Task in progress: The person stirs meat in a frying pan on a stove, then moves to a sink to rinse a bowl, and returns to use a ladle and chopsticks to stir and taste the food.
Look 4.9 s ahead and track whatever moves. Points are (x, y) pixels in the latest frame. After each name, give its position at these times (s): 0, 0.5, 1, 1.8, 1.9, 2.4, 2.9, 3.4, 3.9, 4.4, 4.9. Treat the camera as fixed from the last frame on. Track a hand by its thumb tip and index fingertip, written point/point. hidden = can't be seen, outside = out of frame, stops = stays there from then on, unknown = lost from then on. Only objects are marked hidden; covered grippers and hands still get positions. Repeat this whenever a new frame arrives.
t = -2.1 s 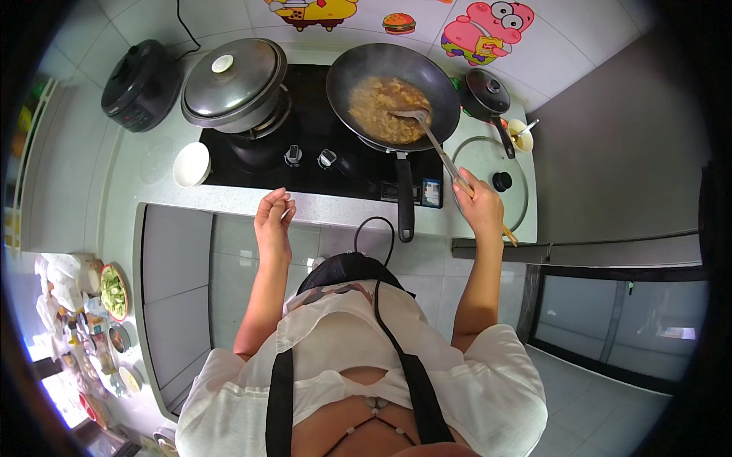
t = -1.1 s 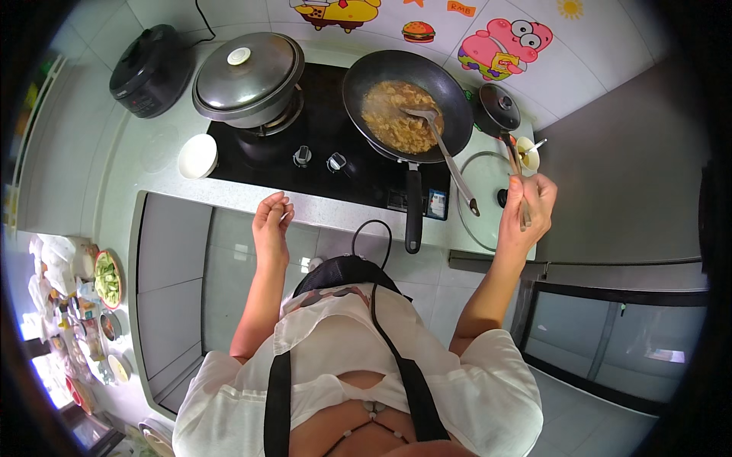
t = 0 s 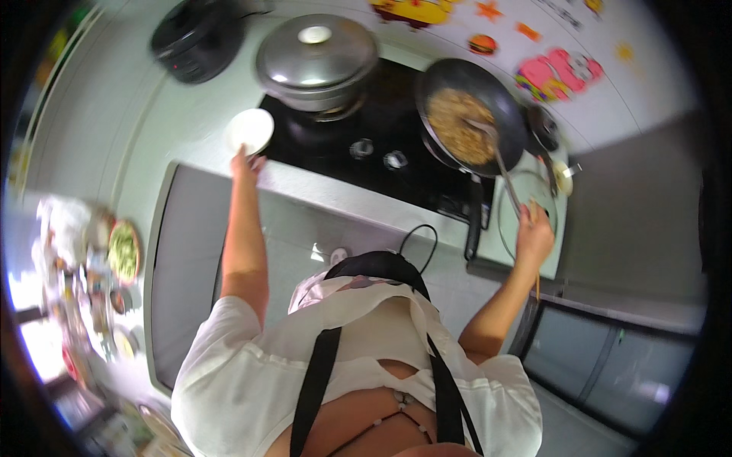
small white bowl: (249, 133) (243, 140) (376, 176) (388, 204) (389, 202) (384, 187) (391, 181) stops
long metal spatula ladle: (501, 163) (507, 174) (510, 160) (488, 151) (489, 152) (484, 153) (505, 158) (487, 154) (492, 157) (498, 162) (498, 164)
pair of wooden chopsticks: (536, 254) (538, 262) (546, 229) (540, 202) (542, 199) (540, 213) (558, 222) (544, 197) (546, 197) (549, 200) (554, 211)
left hand: (241, 145)/(244, 149) (240, 159)/(239, 156) (354, 185)/(358, 180) (370, 216)/(367, 206) (370, 214)/(366, 204) (364, 196)/(361, 191) (371, 190)/(367, 185) (365, 193)/(361, 188) stops
right hand: (524, 206)/(532, 203) (526, 221)/(535, 218) (525, 204)/(532, 198) (529, 178)/(521, 174) (523, 180)/(516, 172) (509, 184)/(509, 171) (529, 191)/(531, 180) (524, 190)/(519, 177) (524, 187)/(521, 173) (529, 191)/(527, 177) (527, 195)/(525, 181)

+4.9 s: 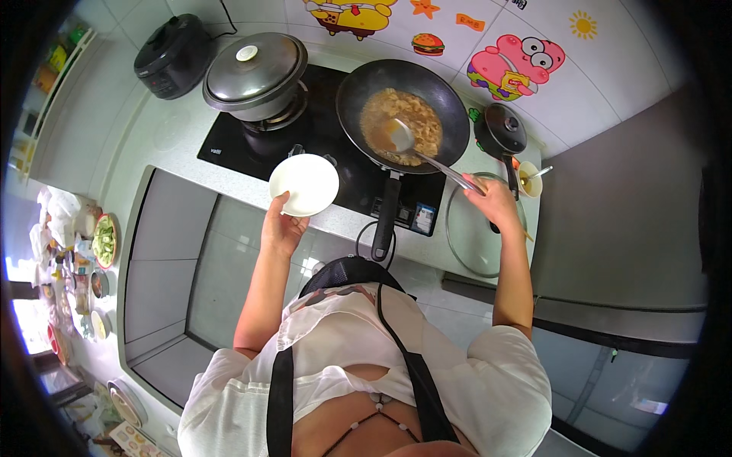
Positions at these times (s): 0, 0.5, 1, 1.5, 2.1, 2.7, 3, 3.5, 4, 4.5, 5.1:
small white bowl: (304, 185) (303, 178) (323, 158) (335, 159) (344, 157) (339, 155) (341, 155) (326, 163) (325, 163) (323, 164) (333, 161)
long metal spatula ladle: (432, 161) (426, 160) (432, 157) (451, 158) (432, 158) (419, 156) (436, 142) (430, 168) (434, 168) (424, 161) (431, 158)
pair of wooden chopsticks: (504, 210) (484, 203) (500, 213) (526, 210) (531, 216) (535, 240) (526, 229) (489, 204) (490, 205) (480, 197) (503, 209)
left hand: (286, 193)/(289, 190) (286, 188)/(289, 186) (306, 163)/(307, 163) (317, 158)/(318, 161) (322, 153)/(328, 158) (317, 152)/(325, 157) (318, 154)/(326, 158) (302, 163)/(309, 167) (301, 164)/(308, 168) (300, 165)/(307, 167) (310, 160)/(318, 165)
right hand: (468, 193)/(468, 179) (458, 194)/(459, 180) (472, 200)/(471, 185) (501, 208)/(499, 191) (505, 214)/(501, 191) (497, 229)/(492, 202) (499, 213)/(499, 190) (462, 199)/(463, 184) (464, 197)/(465, 184) (455, 194)/(456, 180) (475, 202)/(474, 184)

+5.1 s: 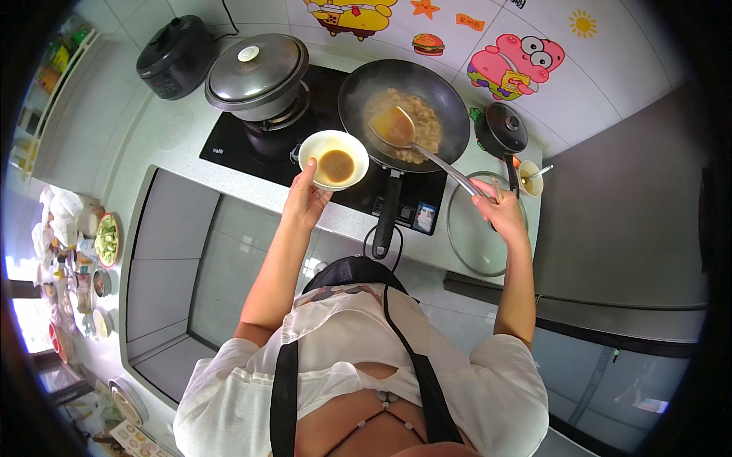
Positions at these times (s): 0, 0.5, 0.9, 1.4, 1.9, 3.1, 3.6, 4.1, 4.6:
pair of wooden chopsticks: (503, 207) (525, 215) (526, 224) (529, 243) (520, 233) (489, 202) (476, 198) (497, 207) (522, 224)
right hand: (475, 200)/(474, 183) (494, 207)/(492, 187) (493, 219)/(490, 196) (489, 233)/(486, 204) (500, 211)/(496, 194) (462, 196)/(463, 184) (452, 192)/(453, 180) (469, 199)/(469, 183) (493, 208)/(492, 189)

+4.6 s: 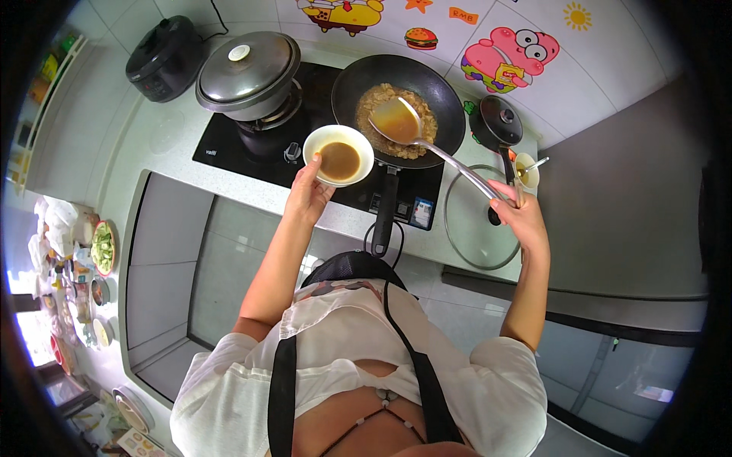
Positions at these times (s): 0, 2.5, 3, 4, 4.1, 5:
long metal spatula ladle: (438, 152) (422, 158) (423, 160) (440, 149) (434, 151) (416, 154)
pair of wooden chopsticks: (520, 218) (480, 194) (483, 200) (526, 216) (527, 218) (517, 230)
right hand: (492, 203)/(490, 184) (455, 189)/(455, 177) (456, 194)/(455, 181) (496, 206)/(495, 184) (495, 209)/(494, 187) (484, 224)/(485, 194)

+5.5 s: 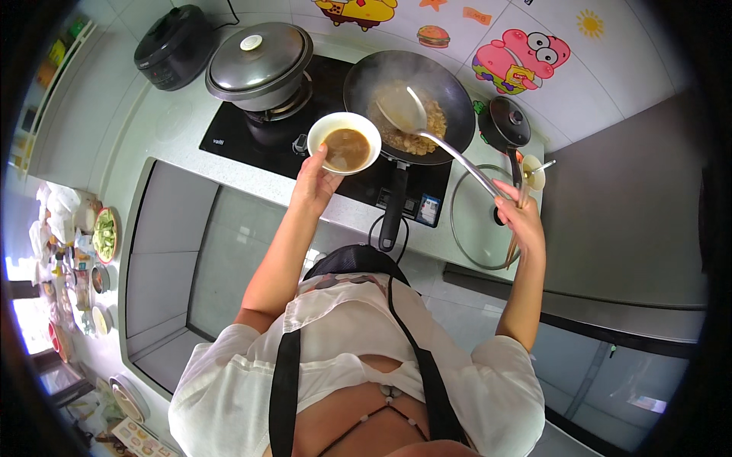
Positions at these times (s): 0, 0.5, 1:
small white bowl: (344, 143) (325, 146) (322, 146)
pair of wooden chopsticks: (517, 222) (505, 197) (499, 191)
left hand: (322, 146)/(329, 147) (302, 153)/(309, 153) (301, 151)/(310, 154)
right hand: (498, 200)/(494, 185) (476, 191)/(476, 179) (471, 187)/(469, 174)

